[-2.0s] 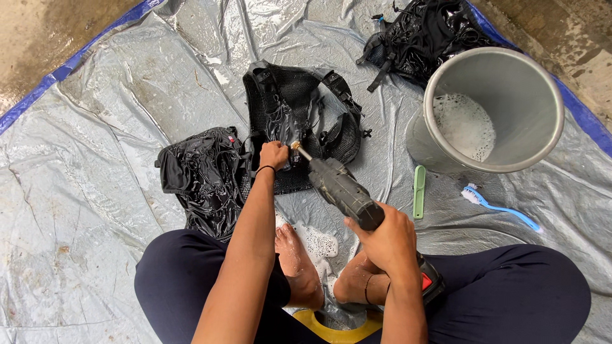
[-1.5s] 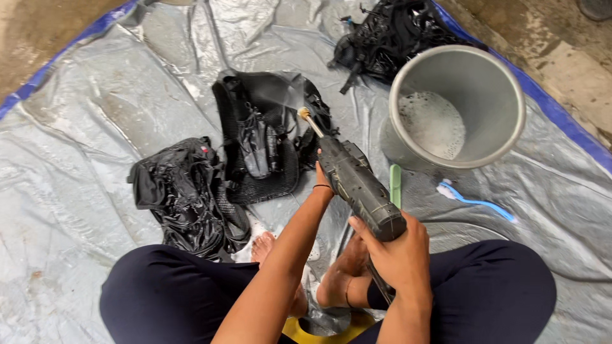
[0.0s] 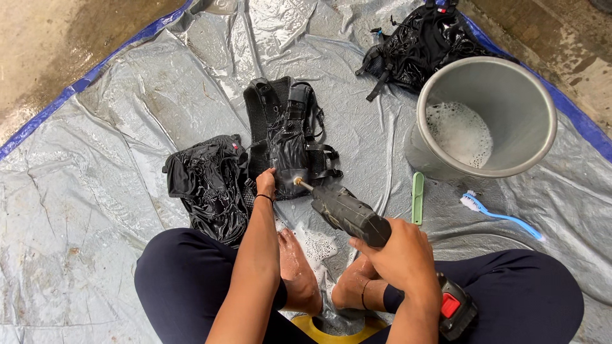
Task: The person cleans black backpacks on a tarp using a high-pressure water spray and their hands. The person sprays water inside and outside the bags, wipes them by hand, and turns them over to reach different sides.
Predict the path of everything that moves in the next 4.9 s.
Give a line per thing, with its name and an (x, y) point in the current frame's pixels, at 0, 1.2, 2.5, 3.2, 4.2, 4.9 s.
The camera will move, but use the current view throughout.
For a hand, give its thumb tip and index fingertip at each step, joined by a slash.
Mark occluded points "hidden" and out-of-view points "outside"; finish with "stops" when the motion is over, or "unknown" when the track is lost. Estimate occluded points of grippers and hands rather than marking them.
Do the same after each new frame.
black cordless pressure washer gun: (350, 214) (355, 210) (357, 203) (341, 206) (348, 208) (347, 210)
left hand: (274, 168)/(276, 166) (294, 167)/(276, 169) (326, 191)/(327, 171) (298, 175)/(304, 168) (276, 165)/(279, 169) (283, 168)/(284, 170)
right hand: (351, 241)/(377, 245) (353, 239)/(383, 249) (353, 228)/(374, 233) (338, 237)/(365, 238) (346, 236)/(372, 240) (347, 238)/(371, 241)

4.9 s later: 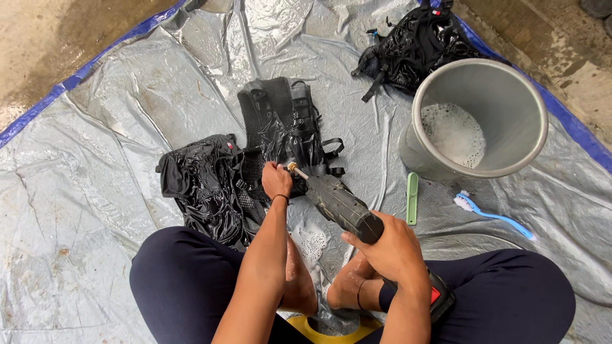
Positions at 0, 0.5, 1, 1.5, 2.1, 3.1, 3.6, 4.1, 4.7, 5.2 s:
black cordless pressure washer gun: (343, 207) (334, 205) (341, 194) (343, 187) (342, 214) (356, 218) (400, 213) (381, 214) (374, 192) (371, 183)
black backpack with round white logo: (283, 137) (283, 136) (282, 137) (283, 138) (286, 142) (283, 135) (287, 98) (306, 90) (332, 124) (328, 128)
left hand: (278, 166)/(280, 168) (270, 169)/(268, 169) (286, 174)/(275, 173) (289, 179)/(268, 175) (285, 182)/(263, 200) (293, 183)/(274, 182) (256, 88)/(249, 91) (277, 58)/(268, 58) (287, 97)/(289, 100) (293, 154)/(277, 156)
right hand: (343, 236)/(368, 238) (338, 230)/(354, 231) (341, 223)/(361, 225) (341, 214)/(364, 221) (338, 237)/(365, 241) (359, 253)/(382, 253) (392, 251)/(416, 264) (377, 252)/(398, 248) (369, 225)/(395, 217) (358, 212)/(388, 174)

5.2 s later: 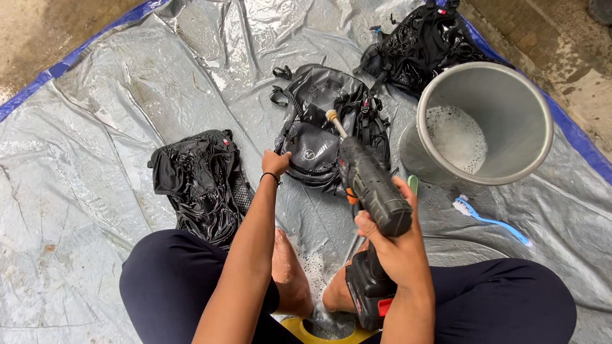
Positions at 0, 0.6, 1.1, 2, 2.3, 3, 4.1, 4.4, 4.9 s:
black cordless pressure washer gun: (373, 188) (375, 201) (390, 197) (431, 202) (443, 204) (382, 200) (350, 207) (364, 214) (316, 228)
black backpack with round white logo: (327, 126) (331, 136) (326, 153) (312, 95) (337, 90) (306, 130) (312, 130) (310, 131) (302, 122)
left hand: (290, 152)/(274, 153) (307, 176)/(294, 179) (316, 160)/(299, 173) (290, 87)/(285, 60) (306, 82)/(295, 54) (295, 158)/(290, 169) (320, 151)/(318, 157) (311, 144)/(314, 146) (281, 153)/(282, 136)
right hand: (359, 219)/(391, 180) (352, 225)/(384, 191) (373, 217)/(404, 188) (423, 227)/(446, 193) (435, 230)/(459, 195) (367, 220)/(393, 194) (333, 241)/(363, 197) (348, 262)/(378, 203) (311, 291)/(329, 216)

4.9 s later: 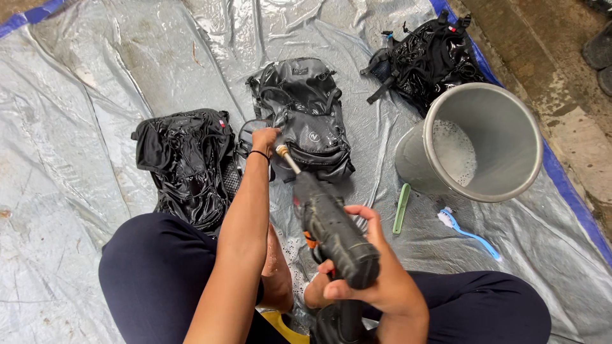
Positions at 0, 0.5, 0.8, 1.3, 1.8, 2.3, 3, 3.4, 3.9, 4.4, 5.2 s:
black cordless pressure washer gun: (333, 229) (321, 231) (338, 230) (336, 239) (350, 230) (365, 218) (385, 204) (381, 203) (368, 224) (339, 222) (361, 207)
left hand: (276, 146)/(279, 129) (277, 136)/(276, 142) (280, 131)/(277, 131) (308, 161)/(305, 159) (299, 128)/(295, 131) (312, 172)/(311, 173) (334, 168)/(307, 168) (306, 133)/(306, 132) (302, 95)/(317, 111) (303, 104)/(302, 117) (318, 190)/(305, 174)
right hand: (326, 294)/(343, 217) (306, 286)/(332, 218) (324, 277)/(349, 216) (322, 291)/(344, 224) (328, 275)/(358, 220) (344, 265)/(377, 207) (362, 240)/(397, 196) (361, 243)/(393, 195) (350, 277)/(381, 212) (319, 271)/(351, 212) (342, 249)/(375, 197)

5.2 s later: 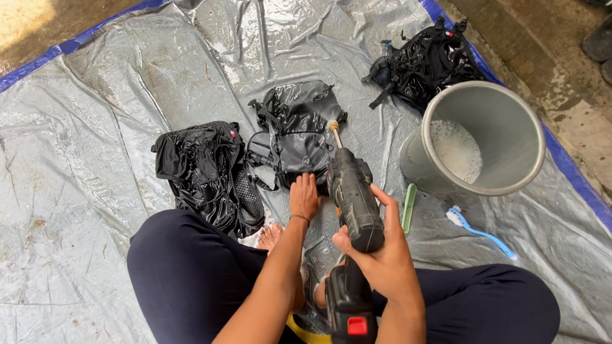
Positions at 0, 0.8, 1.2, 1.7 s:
black cordless pressure washer gun: (355, 199) (368, 198) (336, 194) (354, 189)
black backpack with round white logo: (299, 134) (290, 116) (306, 135) (326, 168)
left hand: (324, 193)/(311, 178) (286, 65)/(266, 80) (319, 92)/(297, 105) (353, 141)/(329, 151)
right hand: (337, 238)/(368, 189) (351, 238)/(383, 190) (322, 220)/(351, 186) (341, 195)/(347, 199)

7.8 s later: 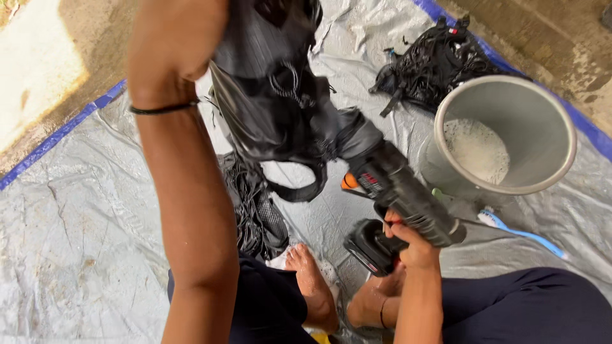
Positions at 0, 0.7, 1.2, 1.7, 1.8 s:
black cordless pressure washer gun: (397, 186) (422, 189) (405, 184) (410, 208) (408, 206)
black backpack with round white logo: (273, 91) (311, 93) (285, 98) (286, 95) (285, 91)
left hand: (195, 16)/(203, 20) (249, 23)/(225, 27) (250, 11)/(232, 23) (252, 26)/(252, 31) (270, 21)/(251, 24)
right hand: (395, 225)/(392, 220) (405, 223)/(404, 216) (400, 219)/(397, 214) (420, 246)/(448, 260) (418, 244)/(448, 260)

